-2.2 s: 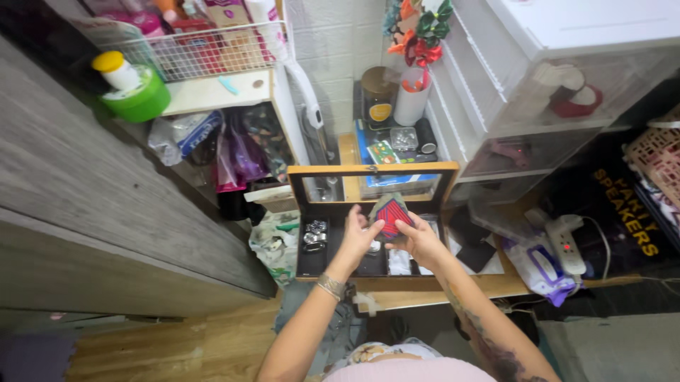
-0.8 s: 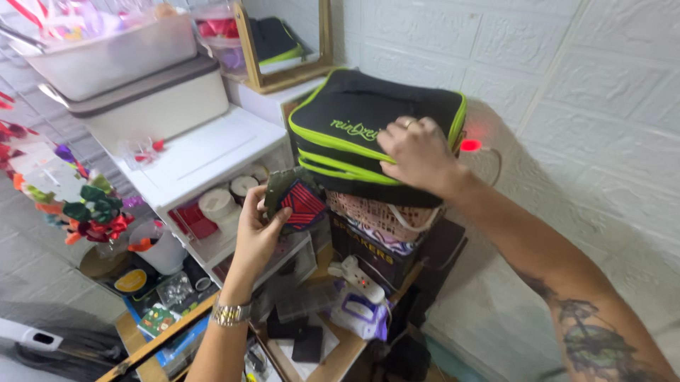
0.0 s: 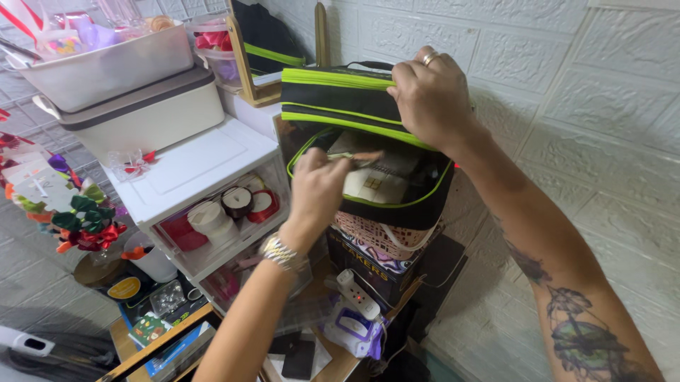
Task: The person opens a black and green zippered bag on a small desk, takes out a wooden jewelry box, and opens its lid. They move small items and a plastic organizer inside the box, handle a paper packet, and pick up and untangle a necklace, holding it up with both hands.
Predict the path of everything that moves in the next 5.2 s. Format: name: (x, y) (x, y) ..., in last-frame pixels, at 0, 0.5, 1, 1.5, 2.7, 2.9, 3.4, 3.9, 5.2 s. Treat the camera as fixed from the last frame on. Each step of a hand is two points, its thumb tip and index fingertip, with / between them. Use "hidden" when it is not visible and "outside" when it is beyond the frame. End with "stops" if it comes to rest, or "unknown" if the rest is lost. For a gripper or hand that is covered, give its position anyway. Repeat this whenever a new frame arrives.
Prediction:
black and green zippered bag: (369, 143) (360, 148) (314, 227) stops
wooden jewelry box with glass lid: (181, 359) (181, 359) (181, 359) (181, 359) (181, 359) (181, 359) (181, 359) (181, 359) outside
crumpled grayish plastic sachet: hidden hidden outside outside outside outside (261, 374) (257, 379) outside
left hand: (343, 168)/(346, 167) (313, 190)/(313, 181) (175, 356)/(177, 346) outside outside outside outside outside outside
right hand: (390, 91)/(403, 91) (367, 152)/(374, 144) (261, 286)/(251, 263) outside outside outside outside/(270, 368) outside/(261, 372) (294, 371)/(292, 360)

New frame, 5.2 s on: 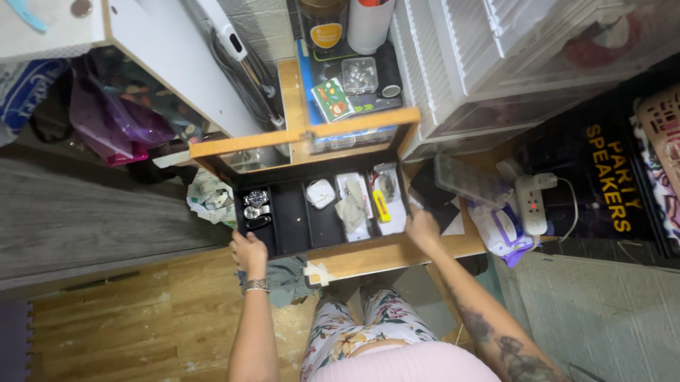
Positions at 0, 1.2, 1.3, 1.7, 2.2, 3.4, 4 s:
wooden jewelry box with glass lid: (317, 186) (314, 171) stops
clear plastic compartment organizer: (471, 181) (471, 181) (471, 181) (471, 181) (484, 179) (435, 207) (361, 216)
crumpled grayish plastic sachet: (352, 209) (359, 207) (368, 210) stops
left hand: (251, 232)/(233, 229) (352, 207)/(353, 192) (372, 219)/(377, 204) (407, 228)/(412, 216) (435, 228)/(436, 218) (397, 231)/(380, 210) (323, 238)/(313, 216)
right hand: (409, 216)/(410, 204) (428, 257)/(442, 239) (435, 257)/(449, 241) (470, 228)/(473, 220) (509, 190)/(490, 190) (445, 223)/(438, 217) (413, 204)/(407, 201)

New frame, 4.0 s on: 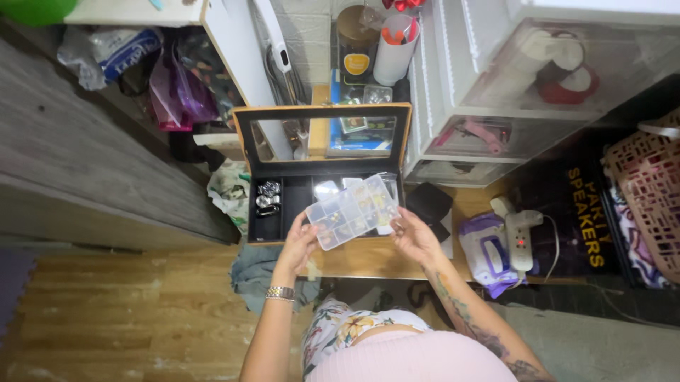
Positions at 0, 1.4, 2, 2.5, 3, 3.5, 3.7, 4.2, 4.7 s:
clear plastic compartment organizer: (353, 211) (344, 187) stops
white paper packet: (441, 242) (441, 242) (441, 242) (441, 242) (441, 242) (436, 226) (436, 229) (433, 228) (375, 193)
flat black square box: (437, 230) (437, 230) (428, 231) (422, 232) (436, 236) (448, 249) (452, 246) (440, 238) (433, 247)
left hand: (316, 226)/(311, 208) (341, 205)/(333, 197) (339, 201)/(339, 206) (339, 224)/(340, 223) (389, 254)/(391, 250) (414, 256)/(414, 252) (423, 259)/(421, 261) (392, 221)/(397, 215) (340, 206)/(341, 200)
right hand: (401, 212)/(396, 209) (391, 229)/(403, 218) (417, 229)/(432, 218) (411, 243)/(443, 225) (424, 249)/(458, 230) (439, 262)/(469, 244) (440, 258)/(476, 241) (424, 253)/(455, 236) (390, 211)/(395, 192)

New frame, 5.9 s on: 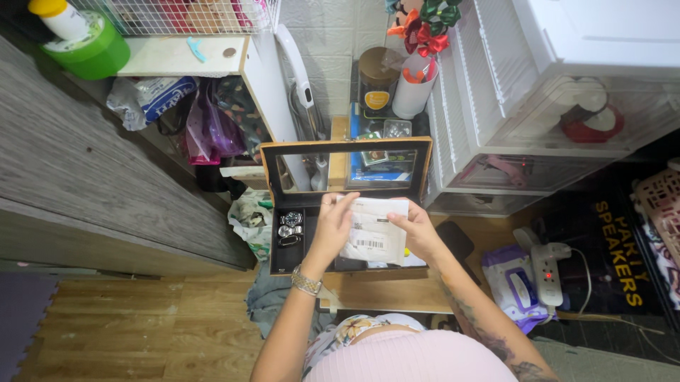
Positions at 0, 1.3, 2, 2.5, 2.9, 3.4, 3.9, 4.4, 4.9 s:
white paper packet: (374, 230) (378, 224) (380, 231) (382, 238) (388, 238) (385, 235) (385, 230) (414, 222) (431, 226)
left hand: (350, 213)/(357, 195) (366, 236)/(365, 222) (375, 233)/(380, 222) (391, 248)/(390, 228) (399, 256)/(404, 238) (401, 247)/(402, 228) (392, 244)/(395, 222) (367, 226)/(372, 223) (359, 224)/(355, 217)
right hand: (390, 215)/(387, 204) (398, 225)/(386, 214) (403, 213)/(395, 210) (403, 212)/(398, 208) (409, 209)/(406, 212) (405, 210)/(400, 215) (412, 203)/(411, 210) (442, 211)/(433, 211) (461, 219)/(453, 217)

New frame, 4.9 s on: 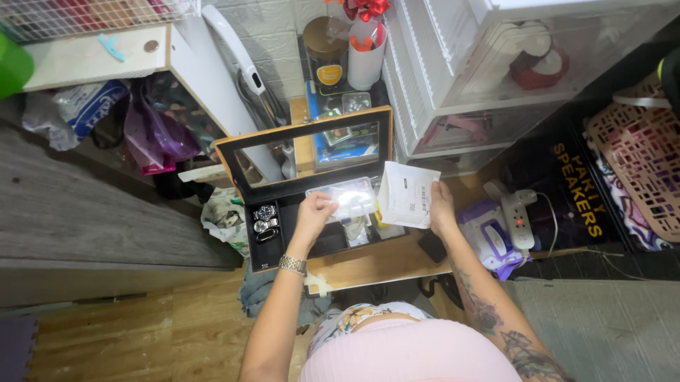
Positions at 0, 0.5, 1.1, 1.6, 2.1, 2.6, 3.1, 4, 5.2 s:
white paper packet: (407, 195) (408, 205) (403, 210) (402, 211) (391, 205) (389, 203) (389, 204) (380, 206) (422, 195)
left hand: (336, 206)/(331, 200) (347, 195)/(347, 186) (418, 225)/(417, 211) (418, 219)/(412, 211) (401, 217)/(396, 207) (377, 188)/(391, 185) (379, 192)/(389, 191) (392, 204)/(374, 185) (350, 209)/(354, 199)
right hand: (435, 183)/(427, 182) (436, 188)/(429, 186) (419, 180)/(419, 188) (413, 184)/(412, 189) (407, 179)/(405, 186) (410, 178)/(405, 184) (410, 180)/(406, 186) (398, 183)/(388, 182) (444, 182)/(434, 180)

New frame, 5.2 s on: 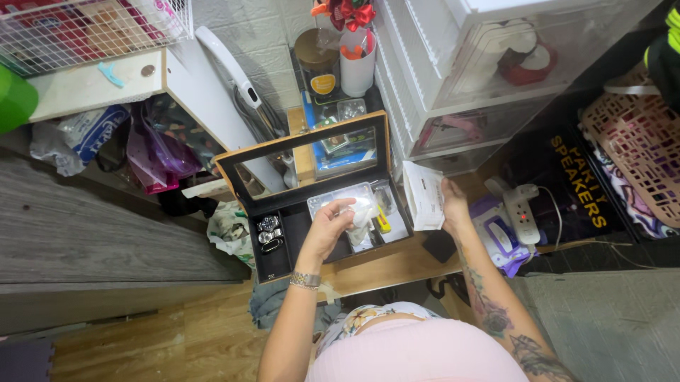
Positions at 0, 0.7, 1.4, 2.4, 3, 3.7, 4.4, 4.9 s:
white paper packet: (423, 196) (415, 199) (395, 205) (417, 212) (413, 210) (420, 208) (406, 201) (409, 200)
small clear jewelry bag: (361, 210) (333, 195) hidden (348, 196) (356, 192) (366, 192) (356, 191) (358, 195)
left hand: (351, 215)/(354, 205) (321, 201)/(329, 200) (402, 215)/(391, 191) (350, 210)/(349, 194) (351, 195)/(354, 191) (366, 190)/(360, 182) (351, 197)/(353, 186) (354, 198)/(351, 187)
right hand: (444, 181)/(435, 180) (436, 183)/(425, 185) (415, 187)/(410, 188) (434, 206)/(431, 199) (431, 206)/(429, 199) (437, 205)/(436, 197) (423, 198)/(420, 188) (430, 203)/(424, 195)

